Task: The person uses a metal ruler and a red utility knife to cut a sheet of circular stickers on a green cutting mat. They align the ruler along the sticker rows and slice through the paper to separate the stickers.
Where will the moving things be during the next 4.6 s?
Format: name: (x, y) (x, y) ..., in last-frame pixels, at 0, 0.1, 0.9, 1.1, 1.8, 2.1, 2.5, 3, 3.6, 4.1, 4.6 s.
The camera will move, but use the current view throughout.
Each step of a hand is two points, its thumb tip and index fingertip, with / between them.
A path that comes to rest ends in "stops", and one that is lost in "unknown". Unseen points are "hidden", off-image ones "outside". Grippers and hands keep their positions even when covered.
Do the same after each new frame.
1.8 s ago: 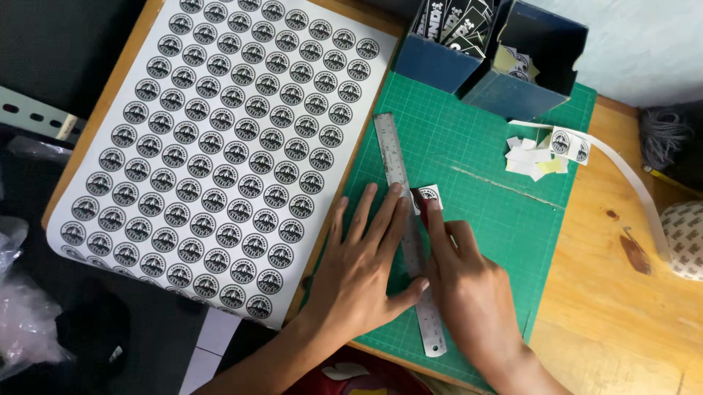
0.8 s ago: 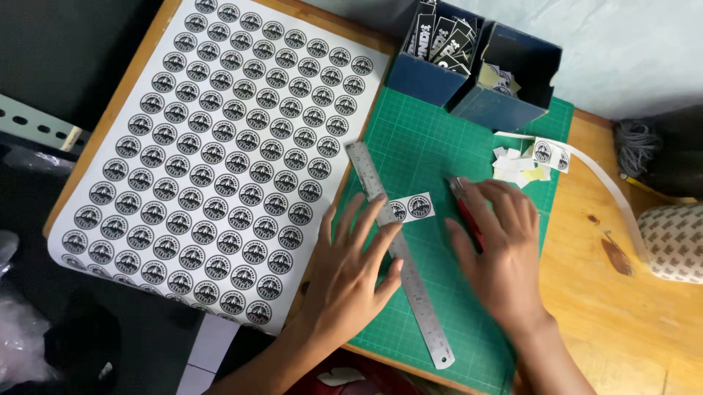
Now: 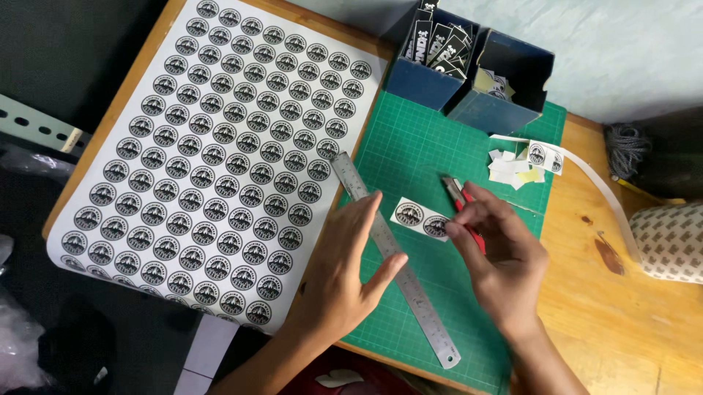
metal ruler: (395, 259) (395, 259) (395, 259) (395, 259) (395, 259) (395, 259) (395, 259) (395, 259) (395, 259) (395, 259) (426, 239)
red utility knife: (464, 211) (464, 211) (464, 211) (464, 211) (464, 211) (464, 211) (464, 211) (464, 211) (449, 215) (431, 235) (438, 238)
large sheet of round stickers: (218, 160) (218, 160) (218, 160) (218, 160) (218, 160) (218, 160) (218, 160) (218, 160) (218, 160) (218, 160) (238, 178)
small two-sticker strip: (422, 221) (422, 228) (413, 253) (411, 257) (497, 183) (541, 88) hidden hidden hidden hidden hidden
left hand: (404, 255)/(378, 195) (394, 255)/(377, 196) (402, 261)/(403, 260) (401, 260)/(396, 266) (408, 262)/(418, 258) (411, 272)/(419, 267) (407, 266)/(416, 266) (416, 279)/(418, 276) (423, 278)/(409, 277) (396, 264)/(404, 257) (337, 232)/(310, 178)
right hand: (450, 228)/(468, 188) (448, 236)/(464, 194) (423, 253)/(431, 239) (418, 254)/(427, 249) (508, 187)/(514, 170) (552, 82)/(555, 72) (533, 84)/(534, 64) (427, 240)/(426, 224) (445, 229)/(455, 202) (420, 259)/(440, 230) (431, 261)/(453, 219)

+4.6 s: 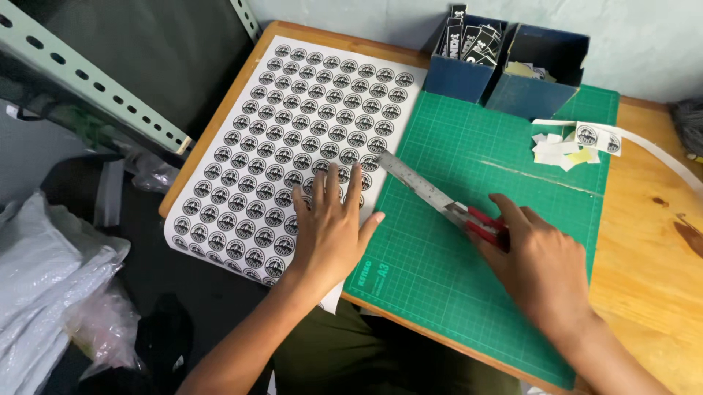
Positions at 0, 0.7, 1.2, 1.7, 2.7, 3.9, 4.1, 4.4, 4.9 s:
metal ruler: (470, 224) (481, 226) (482, 224) (495, 207) (476, 219) (482, 226) (486, 227) (484, 227) (473, 226)
red utility knife: (483, 225) (501, 223) (502, 222) (520, 209) (490, 227) (493, 221) (489, 227) (487, 234) (486, 238)
large sheet of round stickers: (299, 162) (279, 163) (274, 180) (271, 178) (335, 219) (370, 230) (367, 232) (368, 231) (350, 222)
left hand: (382, 211)/(357, 164) (365, 211)/(320, 157) (334, 243)/(307, 192) (299, 242)/(299, 213) (398, 305)/(413, 266) (454, 190)/(454, 186) (458, 208)/(478, 165) (468, 205)/(478, 165) (468, 190)/(471, 157)
right hand: (474, 240)/(495, 199) (482, 235)/(508, 248) (484, 234)/(512, 249) (496, 217)/(512, 233) (478, 235)/(480, 202) (484, 226)/(488, 195) (481, 235)/(485, 196) (475, 239)/(480, 212) (469, 252)/(475, 206)

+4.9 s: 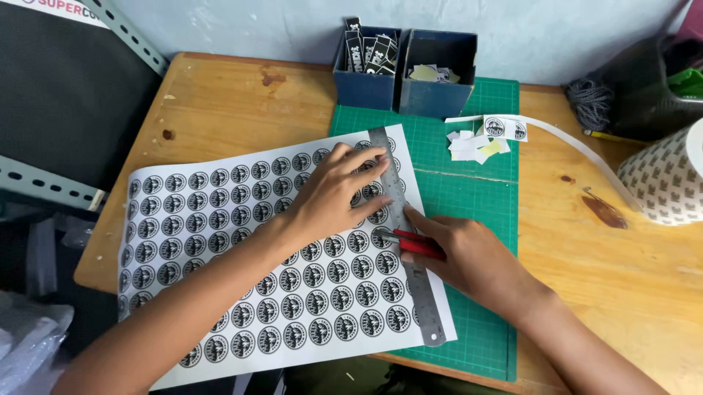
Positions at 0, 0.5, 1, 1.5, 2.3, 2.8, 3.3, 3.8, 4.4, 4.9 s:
red utility knife: (417, 244) (425, 258) (428, 275) (425, 279) stops
large sheet of round stickers: (277, 252) (279, 251) (286, 239) (289, 235) (299, 229) stops
left hand: (392, 199)/(390, 165) (400, 205)/(388, 150) (400, 207)/(388, 146) (400, 209)/(390, 141) (407, 215)/(391, 147) stops
right hand: (403, 260)/(403, 213) (413, 281)/(409, 220) (418, 296)/(415, 233) (418, 299)/(415, 236) (425, 307)/(416, 241) stops

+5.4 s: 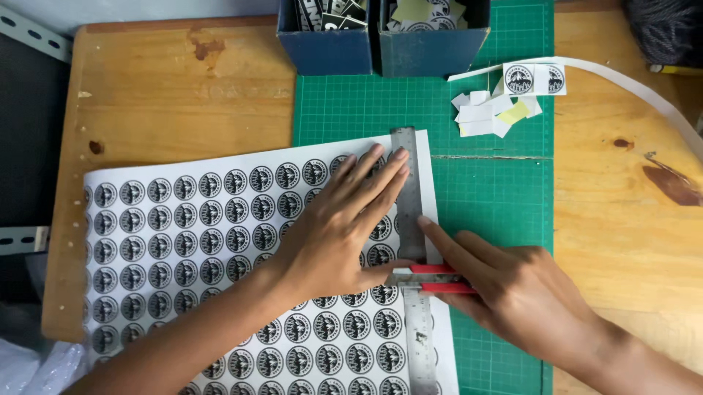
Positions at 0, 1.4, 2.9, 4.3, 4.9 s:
metal ruler: (414, 266) (394, 269) (385, 243) stops
red utility knife: (437, 279) (413, 286) (398, 293) (395, 288) (393, 286)
large sheet of round stickers: (261, 287) (255, 265) (248, 250) stops
left hand: (410, 265)/(407, 170) (388, 271)/(392, 172) (387, 245)/(390, 159) stops
right hand: (434, 291)/(426, 225) (409, 299)/(407, 243) (372, 295)/(397, 238) (369, 288)/(397, 232) (369, 287)/(394, 231)

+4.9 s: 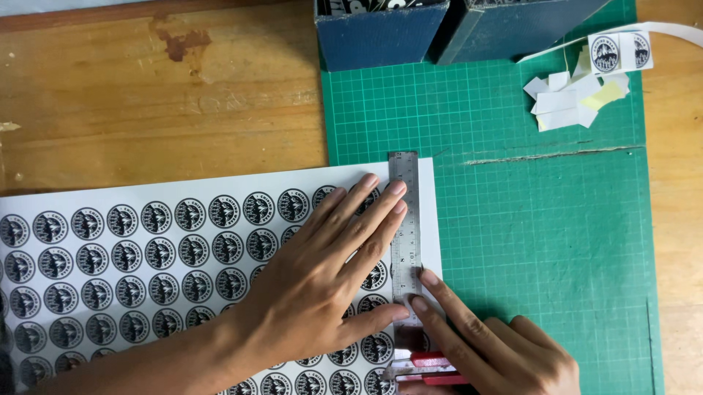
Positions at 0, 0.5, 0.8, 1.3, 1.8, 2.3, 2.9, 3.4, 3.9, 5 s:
metal ruler: (409, 309) (408, 312) (408, 313) (410, 318) (421, 334) (424, 336) (426, 334) (426, 336) (423, 330) (417, 320)
red utility knife: (433, 368) (432, 368) (437, 372) (449, 373) (456, 365) (454, 364) (454, 366) (453, 366) (450, 357) (443, 337)
left hand: (415, 315)/(404, 203) (416, 313)/(401, 205) (415, 314)/(400, 205) (415, 322)/(395, 212) (421, 315)/(406, 205) (431, 334)/(412, 207) (431, 331)/(414, 207) (432, 342)/(413, 206) (430, 337)/(410, 203) (427, 321)/(404, 192)
right hand: (402, 371)/(417, 289) (399, 369)/(419, 291) (402, 369)/(420, 292) (429, 381)/(426, 295) (429, 366)/(429, 294) (432, 371)/(431, 293) (433, 369)/(431, 293) (433, 371)/(432, 294) (433, 363)/(428, 287) (426, 341)/(422, 273)

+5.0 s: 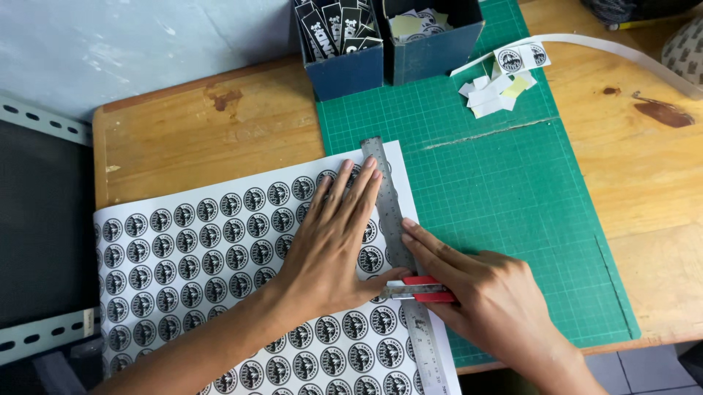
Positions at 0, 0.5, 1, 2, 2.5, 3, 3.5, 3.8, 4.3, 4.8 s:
red utility knife: (429, 290) (429, 293) (428, 295) (429, 292) (429, 292) (430, 291) (435, 293) (449, 278) stops
right hand: (418, 298)/(405, 239) (415, 298)/(405, 240) (417, 299)/(404, 242) (414, 297)/(403, 240) (416, 296)/(404, 240) (417, 296)/(405, 239) (431, 290)/(408, 242) (460, 281)/(416, 235) (454, 286)/(413, 235) (453, 283)/(416, 235)

